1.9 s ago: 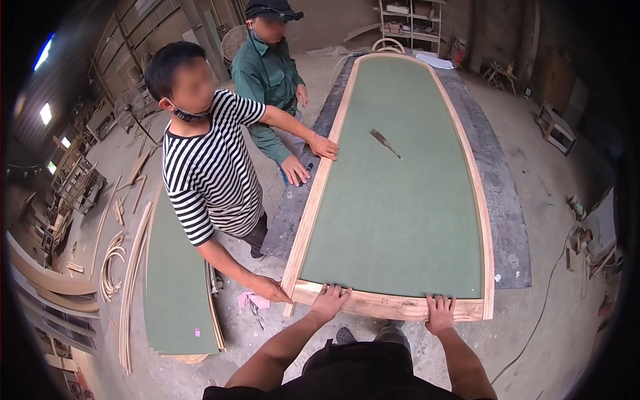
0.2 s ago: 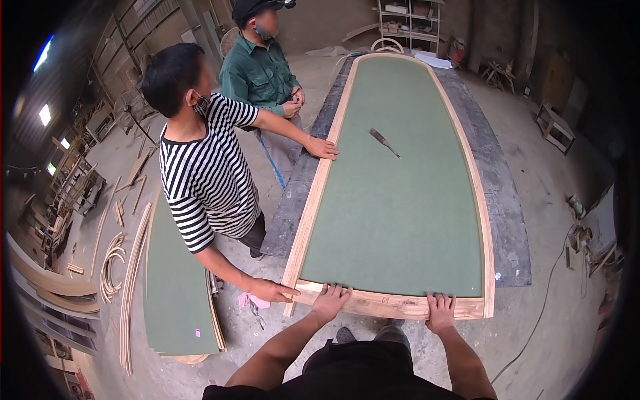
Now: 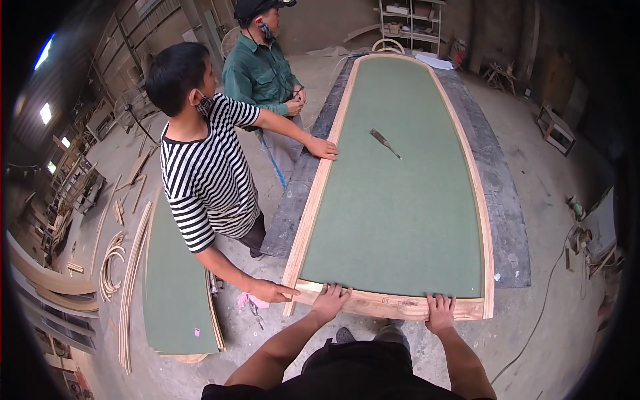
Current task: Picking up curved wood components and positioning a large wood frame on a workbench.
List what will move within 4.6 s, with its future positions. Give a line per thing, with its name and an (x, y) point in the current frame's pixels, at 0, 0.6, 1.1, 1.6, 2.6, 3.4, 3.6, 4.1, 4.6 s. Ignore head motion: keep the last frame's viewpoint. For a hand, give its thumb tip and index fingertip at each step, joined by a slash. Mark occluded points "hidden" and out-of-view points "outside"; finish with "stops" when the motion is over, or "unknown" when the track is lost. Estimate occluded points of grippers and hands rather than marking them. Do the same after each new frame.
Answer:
large arched wooden frame with green panel: (396, 185) (396, 185) (397, 186) (396, 186) (387, 186) (381, 186) (385, 187) (390, 185) (393, 183)

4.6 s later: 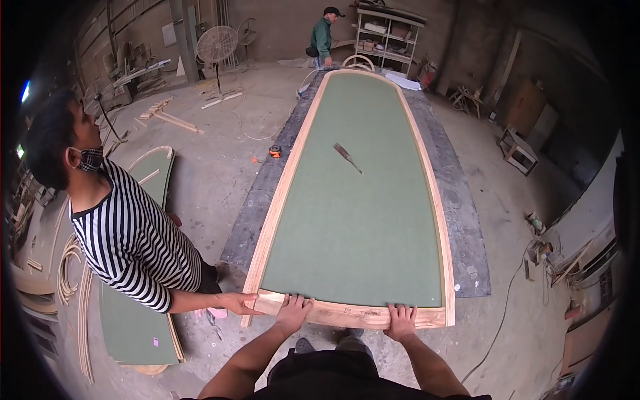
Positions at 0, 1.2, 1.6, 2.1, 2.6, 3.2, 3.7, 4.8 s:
large arched wooden frame with green panel: (355, 197) (358, 197) (359, 197) (360, 198) (364, 199) (370, 199) (366, 195) (371, 189)
left hand: (301, 314)/(311, 299) (299, 314)/(310, 299) (299, 313)/(311, 297) (295, 317)/(308, 298) (297, 316)/(308, 296) (342, 346)/(337, 339) (338, 324)/(335, 325) (313, 376)/(308, 377)
right hand: (385, 330)/(391, 304) (385, 330)/(391, 304) (386, 329)/(394, 303) (384, 338)/(394, 309) (382, 333)/(389, 307) (415, 319)/(429, 303) (439, 312)/(435, 315) (427, 302)/(427, 306)

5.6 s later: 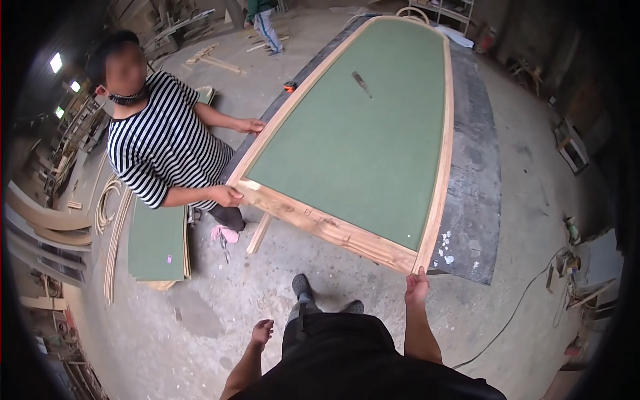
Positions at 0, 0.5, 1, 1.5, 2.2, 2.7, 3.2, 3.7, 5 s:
large arched wooden frame with green panel: (362, 128) (366, 125) (374, 129) (365, 130) (359, 130) (362, 129) (362, 128) (360, 127) (351, 114)
left hand: (272, 321)/(271, 322) (273, 318)/(273, 318) (275, 318)/(272, 316) (274, 327)/(270, 326) (273, 326)/(269, 325) (276, 325)/(272, 324) (278, 324)/(273, 323) (277, 323)/(272, 322) (258, 214)/(252, 195)
right hand: (422, 267)/(420, 272) (419, 271)/(413, 271) (417, 267)/(412, 272) (419, 268)/(414, 273) (420, 268)/(416, 273) (420, 268)/(411, 273) (420, 268)/(409, 274) (418, 267)/(408, 274) (388, 270)/(389, 240)

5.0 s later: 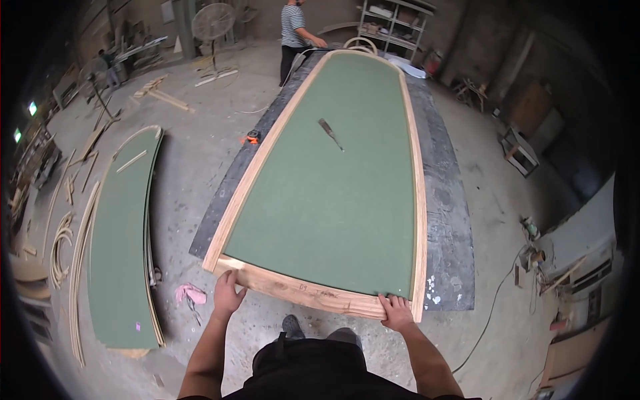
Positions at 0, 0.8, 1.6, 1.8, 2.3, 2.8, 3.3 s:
large arched wooden frame with green panel: (333, 175) (341, 170) stops
left hand: (244, 290)/(234, 270) (233, 280)/(245, 260) (218, 258)/(209, 263) stops
right hand: (384, 321)/(381, 295) (383, 321)/(380, 295) (409, 306)/(420, 308) stops

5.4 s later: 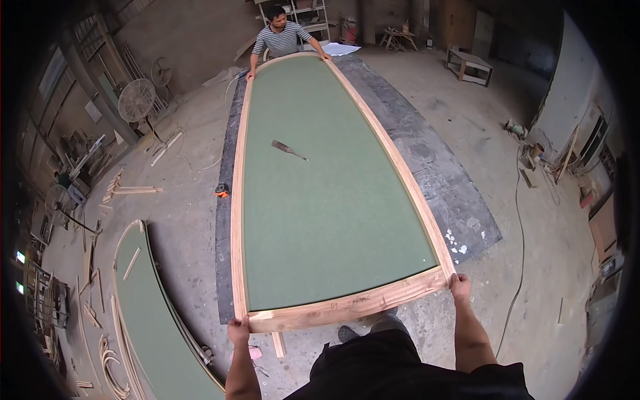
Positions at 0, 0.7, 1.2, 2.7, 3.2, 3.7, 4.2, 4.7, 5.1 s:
left hand: (247, 316)/(242, 322) (239, 330)/(247, 327) stops

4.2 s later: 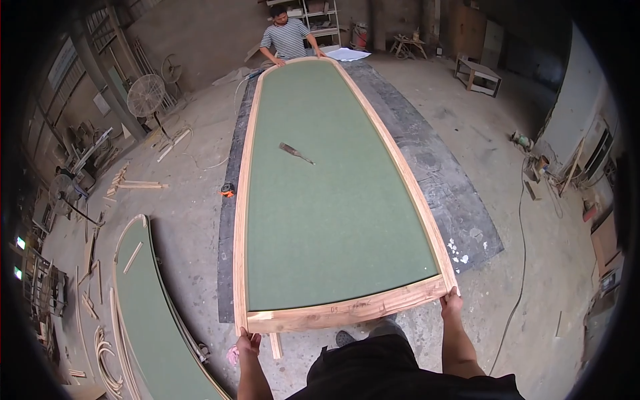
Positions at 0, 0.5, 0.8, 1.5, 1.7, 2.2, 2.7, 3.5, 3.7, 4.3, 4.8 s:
left hand: (239, 327)/(248, 326) (240, 325)/(249, 325) (241, 329)/(249, 329) (250, 323)/(258, 323) (244, 324)/(257, 322) (243, 326)/(234, 332) (251, 322)/(244, 326) stops
right hand: (454, 286)/(456, 291) (455, 285)/(453, 288) (456, 284)/(451, 286) (454, 283)/(446, 285) (450, 284)/(443, 287) (454, 284)/(463, 287) (447, 279)/(454, 283) (442, 282)/(445, 279) stops

